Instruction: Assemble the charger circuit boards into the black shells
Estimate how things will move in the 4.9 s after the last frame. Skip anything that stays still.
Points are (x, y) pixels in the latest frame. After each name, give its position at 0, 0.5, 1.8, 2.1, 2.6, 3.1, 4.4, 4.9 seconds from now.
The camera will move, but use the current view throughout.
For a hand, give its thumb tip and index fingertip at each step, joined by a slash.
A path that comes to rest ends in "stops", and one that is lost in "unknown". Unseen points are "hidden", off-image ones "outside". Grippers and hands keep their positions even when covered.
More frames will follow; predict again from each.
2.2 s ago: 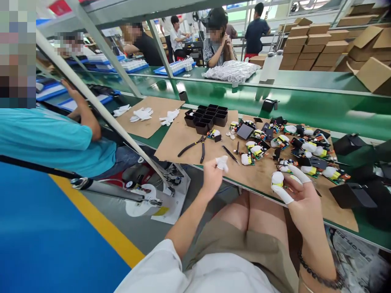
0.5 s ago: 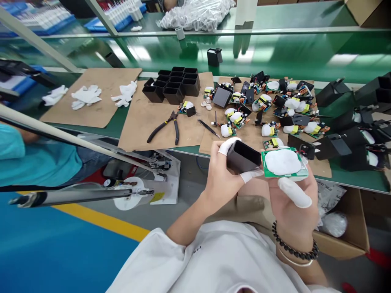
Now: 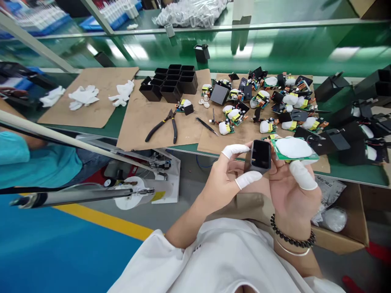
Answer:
black charger shell: (260, 156) (252, 161) (244, 168) (242, 167) (244, 170) (242, 168) stops
green circuit board with white pad and black plug cap: (294, 149) (289, 167) (274, 174) (272, 172) (275, 176) (267, 172) (259, 166) (269, 175)
left hand: (261, 173)/(248, 151) (261, 185)/(252, 140) (256, 190)/(251, 143) (254, 188)/(251, 142) (255, 188)/(253, 144) (254, 188)/(252, 144) (252, 185)/(245, 145) (255, 187)/(249, 147)
right hand: (285, 160)/(287, 145) (272, 184)/(305, 147) (266, 189)/(273, 159) (263, 188)/(275, 152) (265, 188)/(271, 152) (263, 188)/(268, 148) (246, 186)/(261, 147) (257, 186)/(270, 151)

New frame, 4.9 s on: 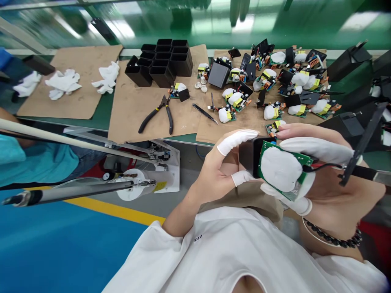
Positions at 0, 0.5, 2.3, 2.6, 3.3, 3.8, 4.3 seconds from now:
left hand: (262, 180)/(257, 136) (263, 180)/(260, 136) (265, 196)/(267, 142) (263, 195)/(264, 142) (264, 185)/(265, 141) (263, 182)/(269, 141) (261, 182)/(266, 143)
right hand: (265, 180)/(287, 140) (257, 179)/(275, 141) unknown

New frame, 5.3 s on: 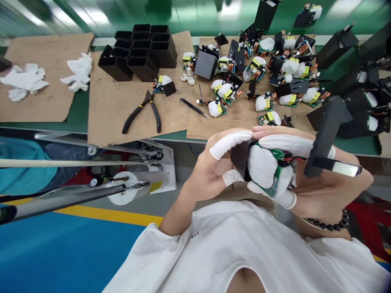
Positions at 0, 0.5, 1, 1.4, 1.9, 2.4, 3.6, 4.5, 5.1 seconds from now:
black charger shell: (241, 159) (242, 158) (239, 158) (238, 158) (237, 156) (238, 156) (244, 155) (246, 152) (249, 152)
green circuit board with white pad and black plug cap: (266, 168) (273, 167) (269, 165) (266, 165) (260, 161) (257, 162) (261, 161) (258, 151) (268, 153)
left hand: (248, 178)/(250, 136) (252, 177)/(257, 134) (248, 176)/(253, 135) (249, 178)/(254, 136) (248, 174)/(250, 135) (244, 176)/(244, 136) (247, 175)/(247, 138) (253, 168)/(248, 135) (256, 170)/(256, 132)
right hand: (260, 176)/(263, 144) (267, 181)/(275, 137) unknown

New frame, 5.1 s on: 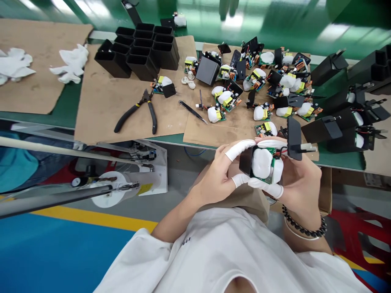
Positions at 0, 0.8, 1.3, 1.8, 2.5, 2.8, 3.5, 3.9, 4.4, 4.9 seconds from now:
black charger shell: (246, 161) (251, 138) (250, 137) (250, 136) (249, 130) (248, 142) (253, 139) (248, 142) (246, 139) (247, 138)
green circuit board with white pad and black plug cap: (265, 164) (261, 138) (256, 135) (251, 132) (252, 128) (252, 141) (259, 137) (256, 138) (252, 138) hidden
circuit board with yellow transformer and black plug cap: (175, 21) (175, 21) outside (165, 6) (198, 97) stops
left hand: (252, 180)/(254, 142) (251, 153)/(254, 126) outside (169, 19)/(167, 21) (249, 149)/(251, 114) (244, 157)/(255, 130) (246, 153)/(249, 132) (222, 149)/(217, 130) (249, 152)/(243, 118) (256, 141)/(252, 120)
right hand: (245, 183)/(259, 147) (252, 154)/(271, 124) unknown

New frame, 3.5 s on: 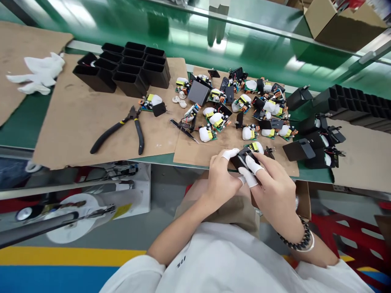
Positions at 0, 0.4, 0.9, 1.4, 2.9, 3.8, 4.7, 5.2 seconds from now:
black charger shell: (243, 160) (239, 164) (237, 159) (237, 158) (237, 157) (244, 154) (241, 173) (247, 187)
left hand: (237, 172)/(239, 153) (214, 170)/(210, 152) (240, 173)/(234, 141) (246, 162)/(242, 144) (236, 153)/(238, 139) (214, 150)/(212, 133) (250, 185)/(249, 156) (262, 200)/(253, 178)
right hand: (246, 169)/(243, 161) (243, 173)/(243, 161) (232, 165)/(234, 153) (232, 166)/(245, 145) (234, 165)/(233, 154) (237, 164)/(238, 154) (251, 162)/(245, 144) (252, 170)/(244, 162)

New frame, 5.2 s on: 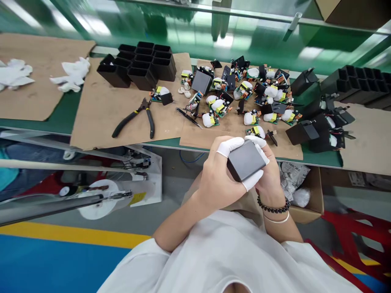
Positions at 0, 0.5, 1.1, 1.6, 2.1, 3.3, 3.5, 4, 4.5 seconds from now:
black charger shell: (246, 160) (233, 163) (236, 166) (232, 160) (230, 164) (232, 152) (233, 152) (231, 150) (231, 149)
green circuit board with white pad and black plug cap: hidden (249, 166) (241, 161) (240, 155) hidden hidden hidden hidden hidden
left hand: (258, 170)/(247, 145) (243, 184)/(241, 147) (230, 146)/(247, 164) (225, 152)/(241, 160) (226, 154)/(234, 162) (251, 158)/(225, 136) (250, 160)/(225, 134) (245, 159)/(240, 148) (247, 161)/(242, 153)
right hand: (249, 144)/(244, 140) (262, 143)/(255, 149) (266, 154)/(261, 147) (225, 182)/(226, 154) (235, 172)/(236, 174) (249, 168)/(252, 138) (261, 171)/(256, 133) (262, 152)/(266, 128) (281, 161)/(271, 123)

